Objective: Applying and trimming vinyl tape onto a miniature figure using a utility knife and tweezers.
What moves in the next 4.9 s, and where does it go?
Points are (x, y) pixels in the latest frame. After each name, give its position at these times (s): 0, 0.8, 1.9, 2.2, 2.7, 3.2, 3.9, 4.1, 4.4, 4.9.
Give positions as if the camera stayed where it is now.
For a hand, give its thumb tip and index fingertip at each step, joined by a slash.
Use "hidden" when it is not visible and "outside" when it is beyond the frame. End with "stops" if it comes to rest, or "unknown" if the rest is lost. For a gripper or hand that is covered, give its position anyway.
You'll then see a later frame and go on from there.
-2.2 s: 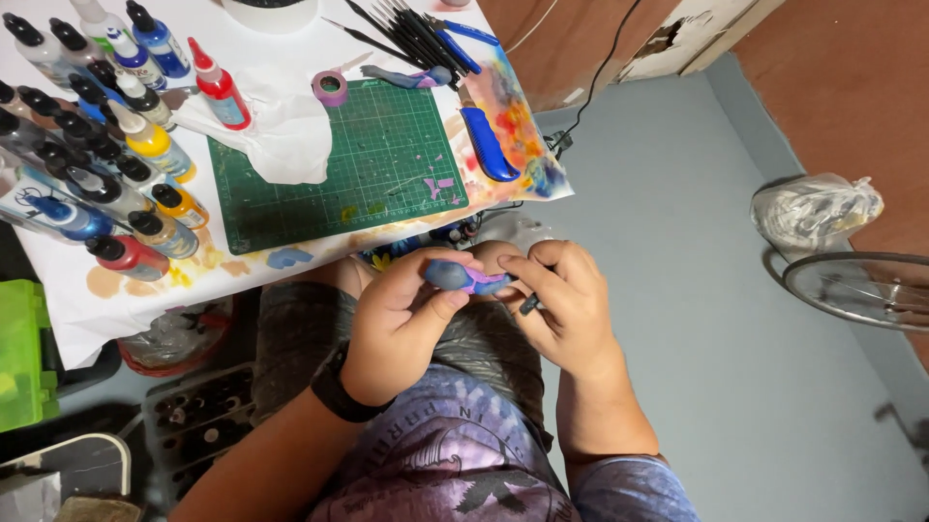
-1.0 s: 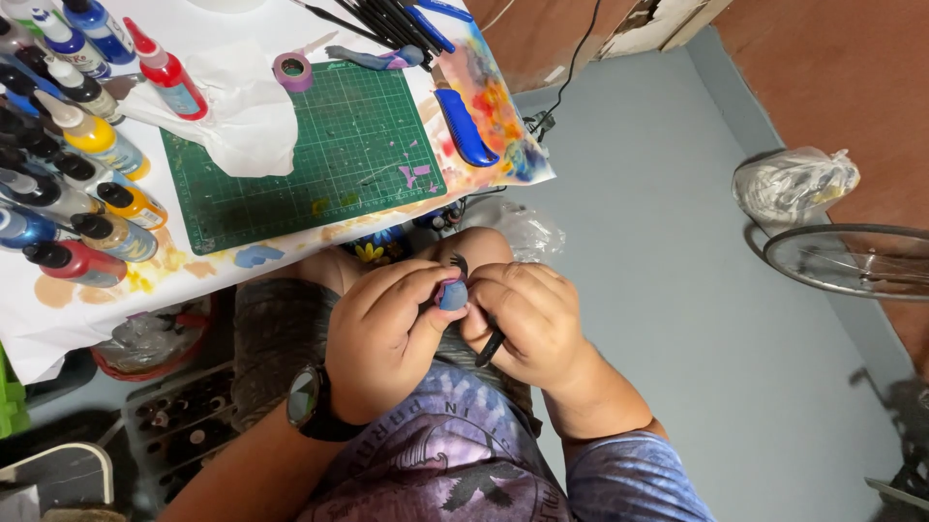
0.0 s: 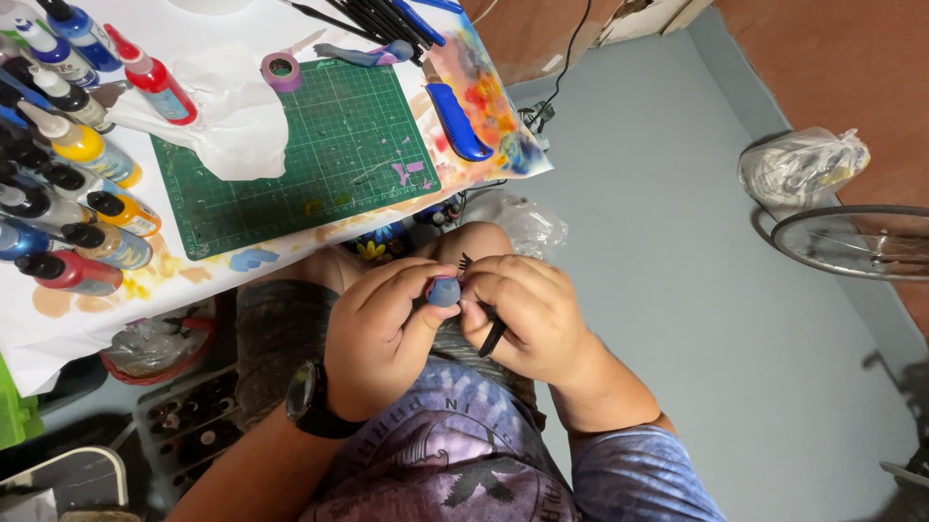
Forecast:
black tweezers with silver tips: (492, 335) (485, 324) (504, 330) (500, 326) (602, 323) (525, 335) (509, 336) stops
left hand: (453, 295)/(450, 266) (457, 291)/(458, 263) (453, 292)/(452, 269) (453, 288)/(451, 271) (439, 281)/(451, 267) stops
right hand: (462, 297)/(468, 301) (466, 295)/(470, 300) (469, 293)/(466, 297) (465, 289)/(464, 298) (632, 321)/(565, 285) (509, 355)/(515, 320) (494, 350)/(500, 327) (491, 352)/(497, 329) (497, 354)/(502, 332) (491, 349)/(500, 330)

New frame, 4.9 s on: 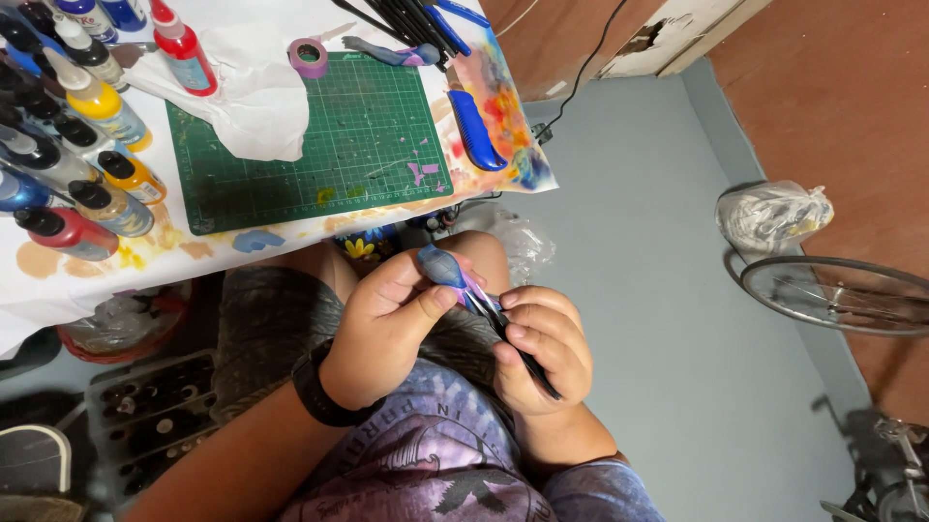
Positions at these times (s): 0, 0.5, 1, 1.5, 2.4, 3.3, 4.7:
blue and purple miniature figure arm: (462, 281) (465, 288) (468, 294) (470, 297) (472, 302) (470, 302) (461, 283)
black tweezers with silver tips: (512, 339) (533, 291) (513, 289) (511, 288) (512, 281) (515, 280) (522, 289)
left hand: (453, 285)/(467, 262) (465, 296)/(468, 263) (469, 303)/(469, 273) (476, 301)/(472, 272) (473, 306)/(477, 277) (473, 304)/(478, 279) (457, 289)/(465, 265)
right hand: (500, 354)/(509, 335) (495, 306)/(492, 296) (481, 309)/(477, 303) (482, 310)/(485, 309) (491, 310)/(483, 313) (496, 310)/(488, 314) (498, 309)/(485, 297)

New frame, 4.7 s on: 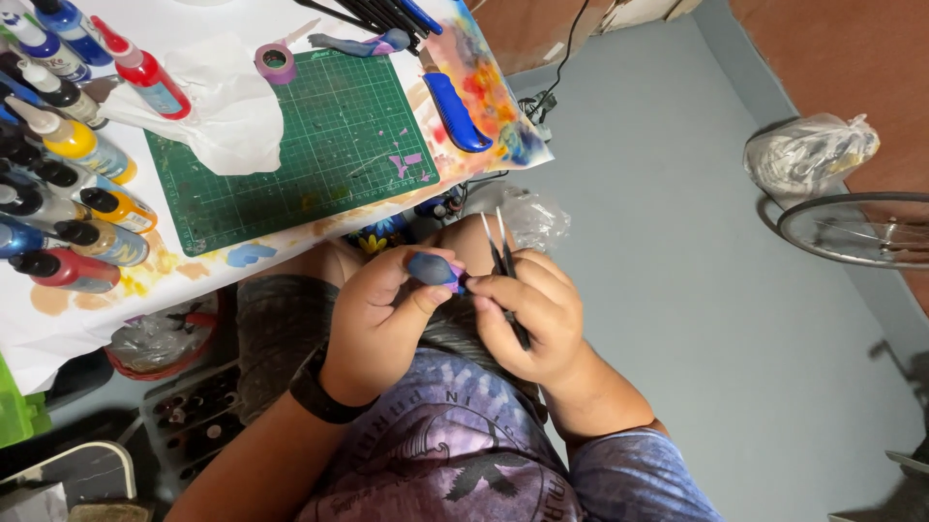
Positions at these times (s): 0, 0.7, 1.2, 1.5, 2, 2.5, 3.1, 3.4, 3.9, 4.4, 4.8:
black tweezers with silver tips: (505, 273) (521, 261) (515, 265) (512, 261) (509, 258) (556, 274) (506, 335) stops
left hand: (441, 280)/(446, 254) (436, 276)/(443, 241) (424, 278)/(430, 228) (436, 278)/(430, 228) (445, 285)/(441, 238) (437, 282)/(434, 242) (430, 285)/(421, 239) stops
right hand: (483, 296)/(469, 286) (475, 297)/(482, 267) (472, 292)/(476, 274) (471, 291)/(474, 272) (466, 289)/(473, 267) (568, 343)/(531, 288) (497, 351)/(499, 333) (490, 350)/(491, 331) stops

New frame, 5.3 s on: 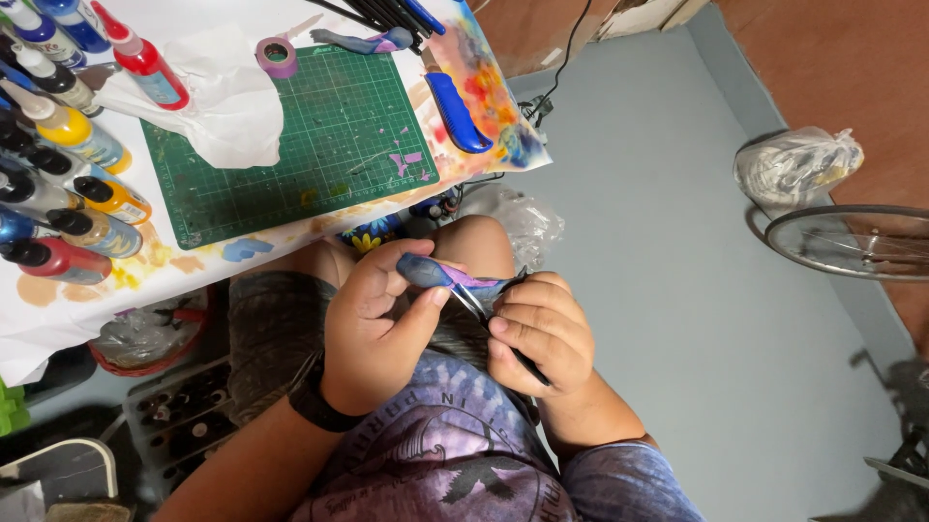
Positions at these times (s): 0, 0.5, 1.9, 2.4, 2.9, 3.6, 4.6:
blue and purple miniature figure arm: (456, 276) (454, 279) (454, 294) (451, 295) (449, 289) (446, 284) (454, 280)
black tweezers with silver tips: (501, 334) (515, 276) (489, 262) (490, 263) (491, 259) (489, 258) (504, 268)
left hand: (434, 287)/(427, 244) (455, 291)/(440, 254) (463, 296)/(461, 267) (462, 297)/(455, 265) (466, 301)/(452, 260) (459, 300)/(451, 257) (462, 291)/(458, 250)
right hand: (493, 344)/(489, 327) (491, 304)/(484, 292) (475, 297)/(471, 297) (475, 301)/(473, 296) (476, 298)/(474, 296) (475, 299)/(470, 297) (486, 295)/(480, 296)

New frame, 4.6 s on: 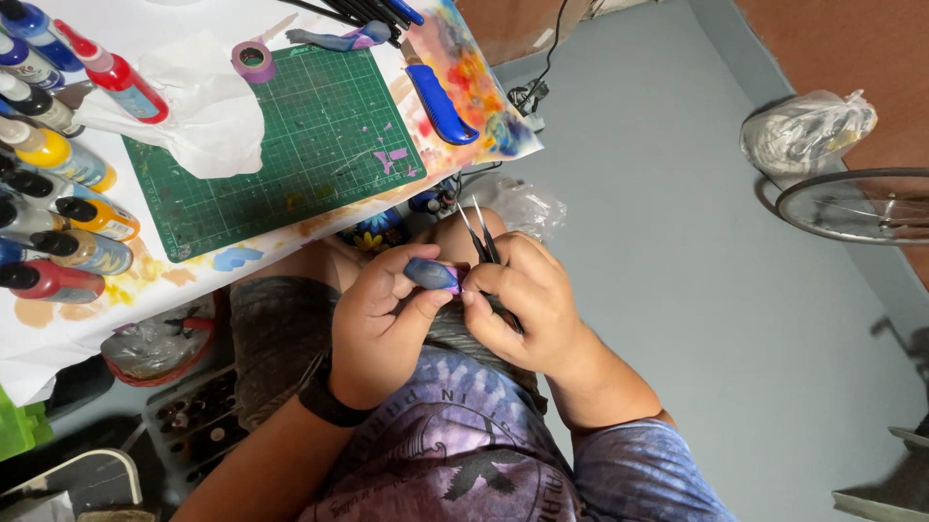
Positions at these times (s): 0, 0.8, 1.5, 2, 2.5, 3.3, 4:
blue and purple miniature figure arm: (440, 276) (443, 278) (361, 263) (375, 271) (379, 282) (390, 284) (399, 287)
black tweezers with silver tips: (489, 261) (507, 256) (394, 94) (484, 263) (433, 317) (440, 329) (455, 346)
left hand: (450, 286)/(442, 245) (440, 289)/(431, 250) (337, 274)/(321, 238) (343, 290)/(324, 254) (363, 301)/(342, 265) (373, 308)/(348, 271) (370, 309)/(345, 273)
right hand: (471, 290)/(467, 290) (482, 286)/(481, 280) (393, 118)/(392, 120) (504, 324)/(462, 285) (420, 355)/(394, 334) (424, 373)/(399, 352) (451, 363)/(444, 338)

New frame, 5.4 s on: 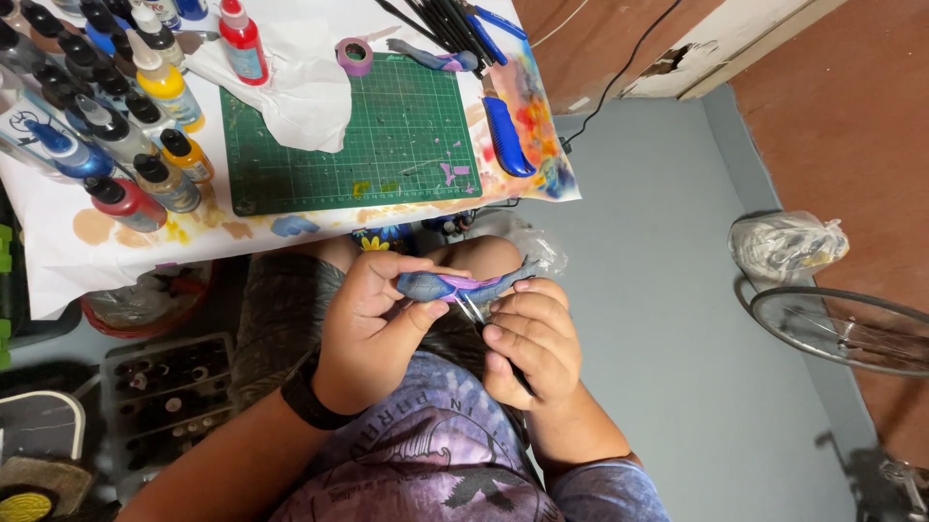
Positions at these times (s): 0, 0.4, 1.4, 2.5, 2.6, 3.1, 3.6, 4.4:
blue and purple miniature figure arm: (460, 286) (460, 284) (370, 166) (381, 123) (381, 123) (381, 123) hidden hidden
roll of purple tape: (354, 55) (354, 55) (354, 55) hidden hidden (407, 69) (390, 75) hidden
left hand: (443, 302)/(429, 263) (444, 298)/(430, 260) (341, 139)/(349, 104) (367, 74)/(359, 66) (362, 70)/(360, 69) (396, 84)/(396, 78) (404, 83)/(377, 98) (433, 98)/(406, 96)
right hand: (493, 361)/(484, 335) (494, 357)/(485, 336) (442, 151)/(446, 117) (416, 46)/(419, 47) (436, 37)/(433, 40) (434, 61)/(420, 41) (453, 74)/(449, 83) (437, 104)/(437, 103)

